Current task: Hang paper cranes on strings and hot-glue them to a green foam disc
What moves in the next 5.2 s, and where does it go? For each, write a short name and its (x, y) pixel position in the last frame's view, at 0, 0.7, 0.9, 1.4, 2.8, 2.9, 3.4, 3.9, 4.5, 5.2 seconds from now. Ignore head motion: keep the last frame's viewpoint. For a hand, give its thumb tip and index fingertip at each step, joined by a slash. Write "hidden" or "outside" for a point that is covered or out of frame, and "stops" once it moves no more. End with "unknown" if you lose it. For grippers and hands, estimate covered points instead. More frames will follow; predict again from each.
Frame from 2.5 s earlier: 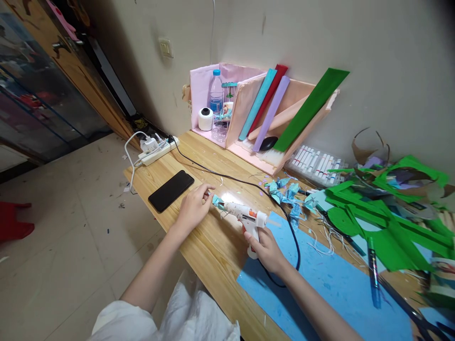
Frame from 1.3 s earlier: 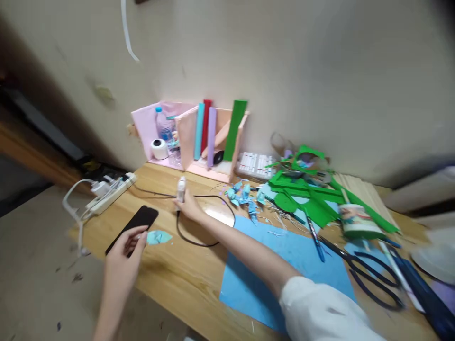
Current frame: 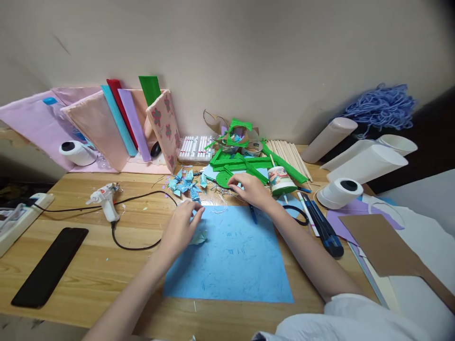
thin white string: hidden (227, 193) (228, 191) (231, 189) (234, 188) (235, 186) (241, 179) (218, 208) (213, 220) (210, 215)
left hand: (204, 209)/(204, 212) (223, 191)/(224, 194) (224, 187)/(225, 188) (227, 183)/(228, 184) (233, 186)/(232, 187) (232, 187)/(231, 188) (237, 185)/(236, 179) (222, 211)/(221, 217) (215, 220)/(217, 224) (206, 218)/(208, 224)
right hand: (230, 186)/(228, 187) (231, 192)/(231, 194) (233, 189)/(232, 191) (237, 185)/(235, 185) (237, 184)/(236, 186) (239, 181)/(239, 183) (248, 177)/(245, 172) (219, 211)/(217, 206) (211, 225)/(207, 213) (213, 217)/(216, 220)

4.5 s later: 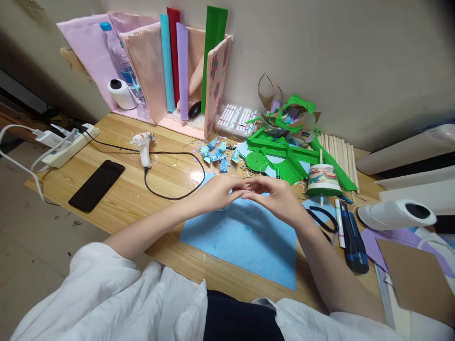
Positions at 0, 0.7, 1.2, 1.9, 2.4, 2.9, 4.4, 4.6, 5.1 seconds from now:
light blue paper crane: (222, 204) (222, 204) (221, 206) (225, 200) (227, 208) (231, 212) (138, 210) (129, 212) (155, 197)
thin white string: (245, 192) (243, 187) (235, 196) (239, 190) (236, 198) (234, 208) hidden hidden hidden
left hand: (248, 193)/(247, 198) (240, 188)/(238, 194) (216, 214)/(213, 206) (216, 204)/(212, 206) (216, 208)/(208, 210) (222, 211)/(214, 212) (110, 187)/(96, 172) (109, 188)/(95, 172) (116, 189)/(127, 190)
right hand: (243, 195)/(240, 184) (246, 190)/(246, 193) (239, 195)/(243, 194) (245, 189)/(243, 196) (243, 200)/(239, 202) (239, 209)/(236, 212) (144, 204)/(159, 217) (134, 207)/(149, 220) (157, 194)/(170, 208)

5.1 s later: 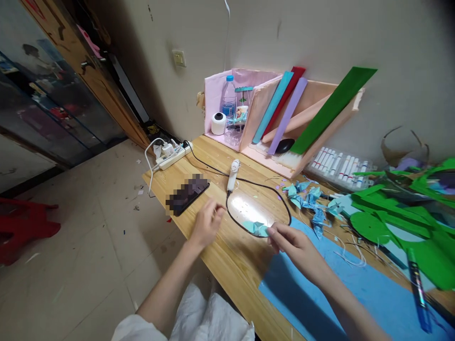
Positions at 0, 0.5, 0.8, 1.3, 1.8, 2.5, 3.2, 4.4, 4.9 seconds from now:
light blue paper crane: (257, 228) (284, 223) (291, 223) (288, 227) (306, 239) (326, 238) (316, 231) (326, 253) (322, 251)
left hand: (224, 207)/(224, 209) (272, 217)/(271, 229) (281, 213)/(275, 224) (280, 216)/(269, 226) (297, 227)/(284, 236) (316, 225)/(302, 232) (308, 220)/(297, 228) (316, 237)/(299, 239) (313, 235)/(297, 237)
right hand: (266, 228)/(272, 247) (298, 228)/(299, 246) (304, 225)/(300, 240) (314, 219)/(309, 224) (353, 231)/(346, 230) (335, 185)/(331, 187) (317, 180)/(313, 181) (355, 260)/(346, 257) (342, 259)/(337, 254)

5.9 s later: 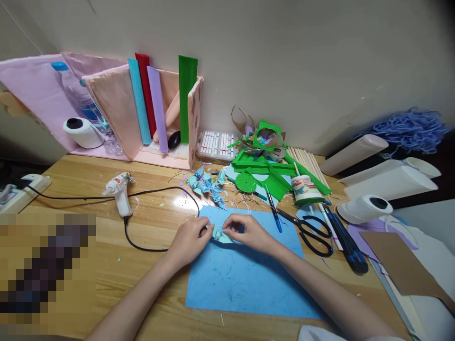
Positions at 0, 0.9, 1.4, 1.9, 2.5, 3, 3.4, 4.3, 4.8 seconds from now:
light blue paper crane: (222, 236) (226, 244) (226, 242) (229, 246) (230, 246) (226, 248) stops
left hand: (212, 225)/(206, 236) (221, 232)/(212, 242) (221, 232)/(213, 241) (222, 233)/(212, 242) (221, 235)/(213, 243) stops
right hand: (224, 232)/(223, 232) (232, 245)/(231, 244) (231, 244)/(231, 245) (240, 234)/(238, 234) (239, 228)/(237, 230) (235, 252)/(231, 254) stops

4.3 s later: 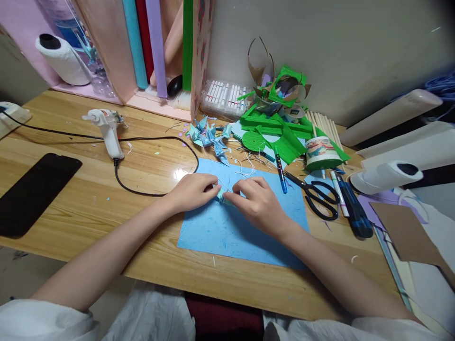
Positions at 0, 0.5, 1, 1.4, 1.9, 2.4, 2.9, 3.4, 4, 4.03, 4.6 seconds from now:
white hot glue gun: (108, 129) (108, 129) (108, 129) (108, 129) (108, 129) (108, 129) (108, 129) (115, 134) (166, 189) (165, 190) (163, 194)
light blue paper crane: (223, 194) (223, 194) (224, 195) (195, 146) (204, 138) hidden hidden hidden hidden hidden hidden
light blue paper crane: hidden hidden hidden (235, 123) (237, 129) (229, 103) (110, 166) (74, 187) (101, 195) (101, 196) (103, 199)
left hand: (221, 187)/(210, 195) (220, 187)/(211, 196) (220, 185)/(211, 195) (187, 146)/(185, 160) (199, 135)/(192, 144) (185, 132)/(184, 143) (107, 168)/(119, 178) (62, 193)/(72, 202) (91, 194)/(93, 209) (91, 194)/(93, 210) (95, 197)/(100, 209)
right hand: (233, 194)/(227, 198) (231, 196)/(226, 201) (233, 193)/(225, 196) (267, 162)/(257, 166) (241, 127)/(236, 127) (228, 115)/(227, 116) (129, 155)/(137, 160) (99, 143)/(105, 147) (157, 207)/(163, 210) (157, 208)/(163, 211) (161, 211)/(165, 214)

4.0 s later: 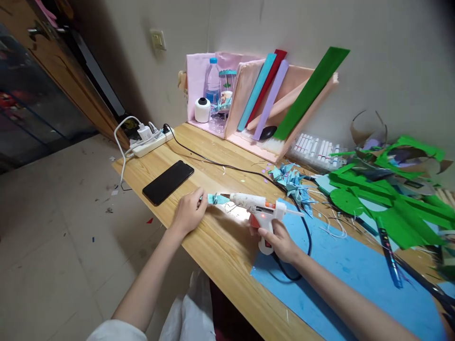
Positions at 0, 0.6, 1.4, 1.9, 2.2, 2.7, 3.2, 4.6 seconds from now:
white hot glue gun: (262, 214) (258, 216) (258, 216) (247, 164) (218, 157) (221, 155) stops
light blue paper crane: (218, 199) (218, 202) (216, 201) (193, 185) (208, 194) (327, 242) (345, 253) (344, 255)
thin white string: hidden hidden hidden hidden hidden hidden (335, 219) (426, 227)
left hand: (207, 195)/(202, 205) (208, 198)/(205, 207) (207, 197)/(204, 207) (182, 184)/(183, 195) (193, 189)/(193, 200) (308, 227)/(292, 233) (328, 238)/(313, 243) (432, 239)/(414, 229)
right hand: (257, 227)/(249, 230) (254, 230)/(250, 234) (253, 228)/(251, 234) (235, 174)/(232, 169) (207, 164)/(215, 159) (360, 208)/(352, 207) (341, 222)/(344, 224) (454, 229)/(450, 227)

